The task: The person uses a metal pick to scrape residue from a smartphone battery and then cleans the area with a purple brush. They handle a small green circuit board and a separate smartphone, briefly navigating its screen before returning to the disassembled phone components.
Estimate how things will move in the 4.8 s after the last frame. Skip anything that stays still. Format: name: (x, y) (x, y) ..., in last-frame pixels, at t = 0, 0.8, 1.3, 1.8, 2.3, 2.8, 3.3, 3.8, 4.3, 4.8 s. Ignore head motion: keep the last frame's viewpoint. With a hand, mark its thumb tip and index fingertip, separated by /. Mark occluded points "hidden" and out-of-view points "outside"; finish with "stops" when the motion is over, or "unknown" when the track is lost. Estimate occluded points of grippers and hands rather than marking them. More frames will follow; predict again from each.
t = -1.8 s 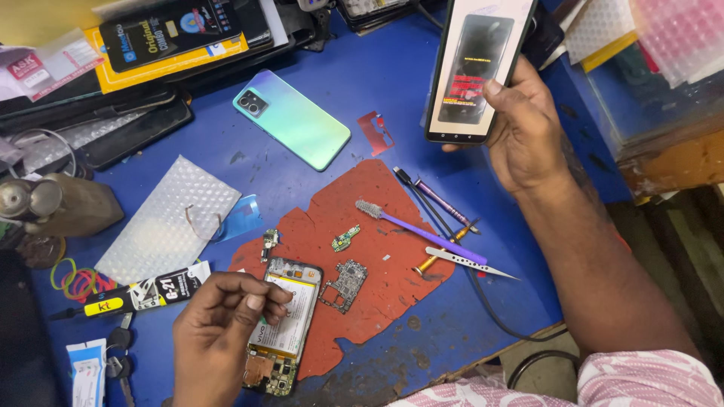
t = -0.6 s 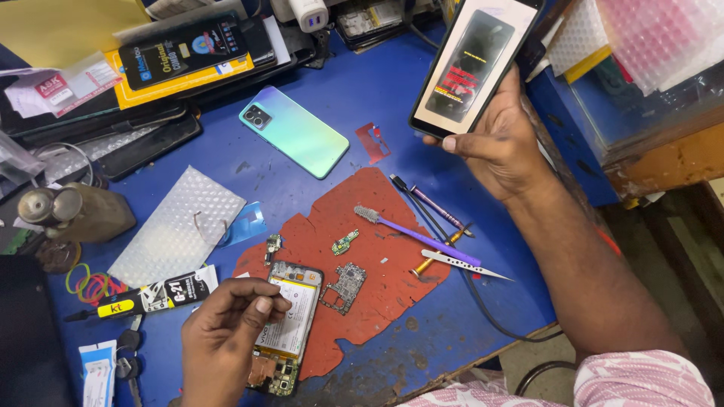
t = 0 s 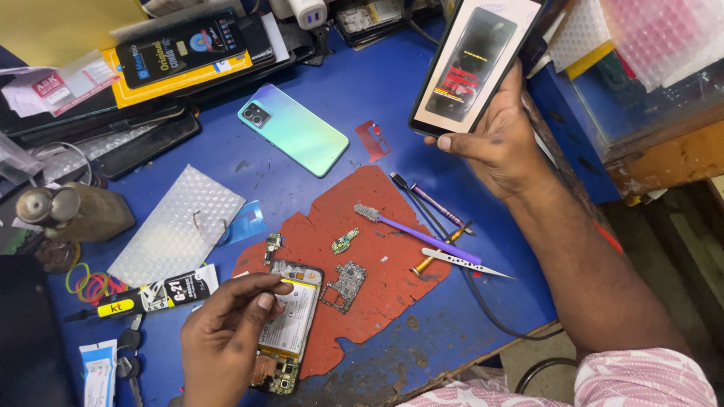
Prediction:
left hand: (266, 298)/(273, 281) (261, 298)/(270, 283) (261, 299)/(268, 284) (260, 300)/(268, 288) (260, 299)/(268, 291) (260, 300)/(268, 290) (260, 299)/(268, 291) (268, 299)/(268, 291) (267, 306)/(256, 305) (265, 300)/(266, 289)
right hand: (441, 143)/(485, 42) (442, 125)/(487, 38) (449, 135)/(487, 46) stops

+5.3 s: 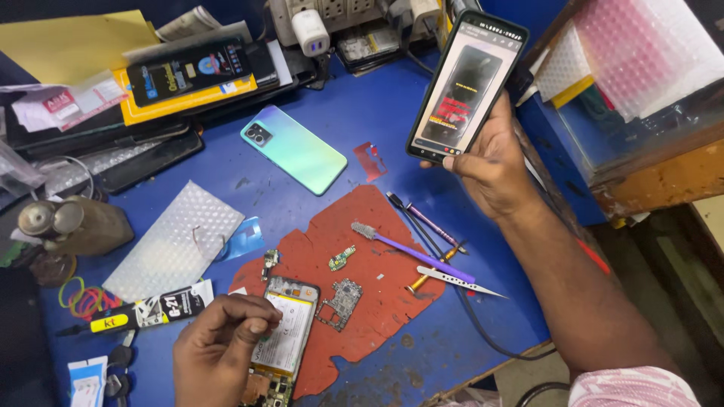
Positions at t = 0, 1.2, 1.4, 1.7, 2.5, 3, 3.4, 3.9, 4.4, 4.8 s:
left hand: (263, 317)/(264, 319) (267, 313)/(269, 308) (270, 316)/(275, 300) (269, 317)/(272, 303) (253, 319)/(250, 321) (257, 335)/(257, 348) (261, 319)/(258, 314) (244, 321)/(255, 336) (264, 326)/(261, 325) (249, 323)/(254, 348)
right hand: (446, 166)/(474, 72) (449, 164)/(473, 71) (448, 162)/(473, 72) (446, 163)/(472, 72) (443, 173)/(470, 71) (448, 169)/(469, 71) (447, 168)/(467, 70) (446, 143)/(462, 80) (447, 149)/(455, 80) (433, 168)/(459, 72)

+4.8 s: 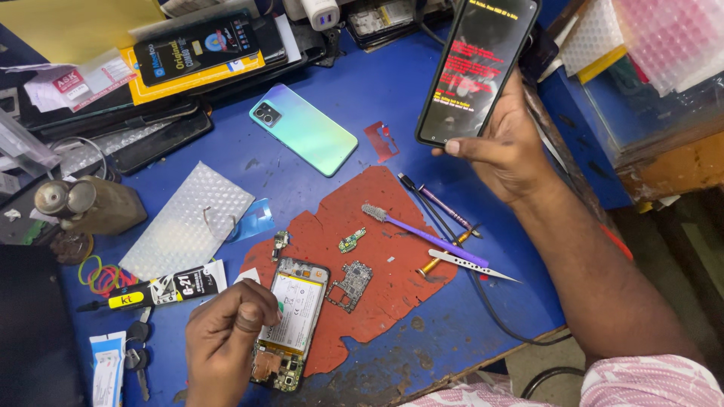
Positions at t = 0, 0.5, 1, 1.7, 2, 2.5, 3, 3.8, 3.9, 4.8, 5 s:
black smartphone with lit screen: (477, 68) (479, 68) (486, 71) (472, 103) (483, 110) (469, 114) (459, 103) (463, 109) (463, 110) stops
left hand: (258, 299)/(263, 323) (259, 300)/(267, 321) (273, 302)/(271, 300) stops
right hand: (449, 146)/(482, 41) (453, 141)/(485, 45) (483, 99)/(483, 49) (508, 64)/(465, 59) (507, 70)/(471, 65) (501, 74)/(464, 72) (497, 81)/(459, 81) (498, 84)/(460, 84) (492, 88)/(456, 86) (497, 85)/(462, 81) (496, 83)/(459, 79)

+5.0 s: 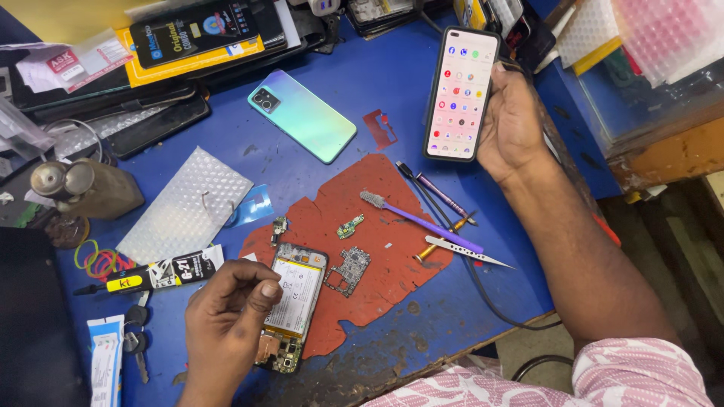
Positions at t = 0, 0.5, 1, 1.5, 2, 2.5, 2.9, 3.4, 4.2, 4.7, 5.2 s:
black smartphone with lit screen: (462, 95) (480, 103) (464, 102) (506, 35) hidden hidden hidden hidden hidden hidden hidden
small green circuit board: (350, 226) (350, 226) (350, 226) (350, 226) (350, 226) (350, 226) (350, 226) (350, 226) (350, 226) (350, 226) (348, 245)
left hand: (275, 284)/(272, 282) (274, 284)/(271, 282) (277, 288)/(274, 284) (274, 295)/(273, 294) (276, 299)/(272, 299) (277, 300)/(273, 302) (268, 288)/(266, 309) (262, 288)/(266, 293) (257, 282)/(258, 310) (266, 287)/(265, 290) (232, 292)/(233, 310)
right hand: (501, 64)/(463, 60) (508, 56)/(477, 52) (486, 79)/(471, 67) (482, 18)/outside unknown

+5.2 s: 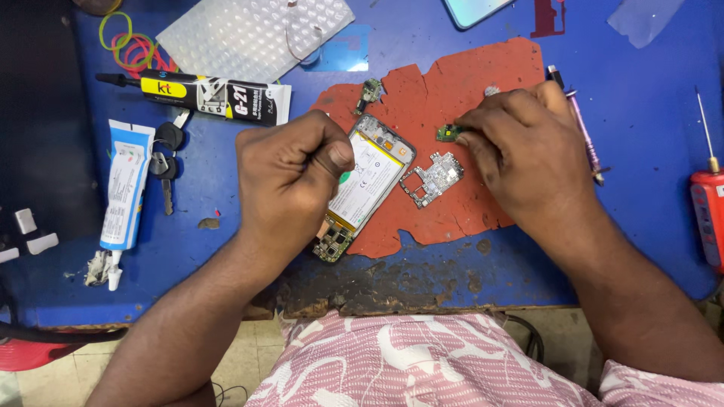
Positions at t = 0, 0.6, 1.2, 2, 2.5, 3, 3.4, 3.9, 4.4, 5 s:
small green circuit board: (451, 132) (475, 118) (499, 118) (465, 133) (476, 133) (464, 138) (458, 132) (454, 139) (455, 140) (428, 148)
tiny black phone component: hidden hidden (399, 147) (407, 150) (412, 152) (413, 154) (399, 156) (404, 154) (410, 152) (415, 155)
left hand: (348, 142)/(341, 164) (387, 150)/(391, 126) (396, 158)/(411, 119) (405, 158)/(404, 153) (403, 155)/(408, 144) (406, 158)/(417, 145) (401, 162)/(415, 133) (394, 153)/(404, 144) (399, 154)/(405, 147) (401, 156)/(405, 151)
right hand: (460, 138)/(464, 120) (494, 128)/(489, 110) (496, 129)/(492, 117) (485, 141)/(476, 93) (485, 140)/(482, 105) (474, 144)/(463, 118) (469, 143)/(467, 114) (469, 151)/(471, 130) (474, 149)/(475, 129) (441, 163)/(440, 143)

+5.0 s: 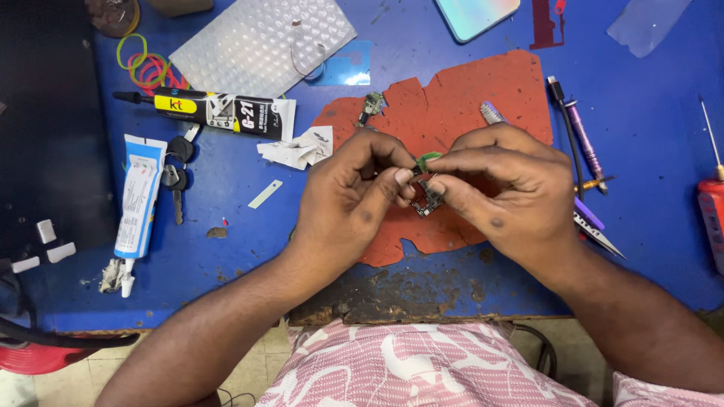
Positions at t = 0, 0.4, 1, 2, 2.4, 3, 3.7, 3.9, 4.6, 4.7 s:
small green circuit board: (430, 162) (424, 166) (424, 169) (439, 175) (438, 174) (430, 160) (429, 158) (435, 165) (435, 157) (439, 158)
tiny black phone component: (414, 171) hidden hidden (422, 187) (422, 187) (404, 169) (407, 171) (412, 176) (412, 167) (407, 166)
left hand: (401, 172)/(405, 167) (403, 177)/(404, 182) (395, 181)/(405, 182) (419, 201)/(418, 173) (409, 192)/(420, 171) (397, 174)/(406, 159) (403, 175)/(402, 163) (408, 180)/(406, 168) (407, 174)/(403, 162) (405, 172)/(403, 162)
right hand: (440, 178)/(438, 160) (433, 180)/(431, 169) (429, 183)/(433, 173) (434, 193)/(435, 184) (430, 196)/(440, 184) (456, 169)/(455, 152) (444, 183)/(458, 166) (458, 175)/(461, 148) (446, 181)/(446, 135) (446, 182)/(447, 133)

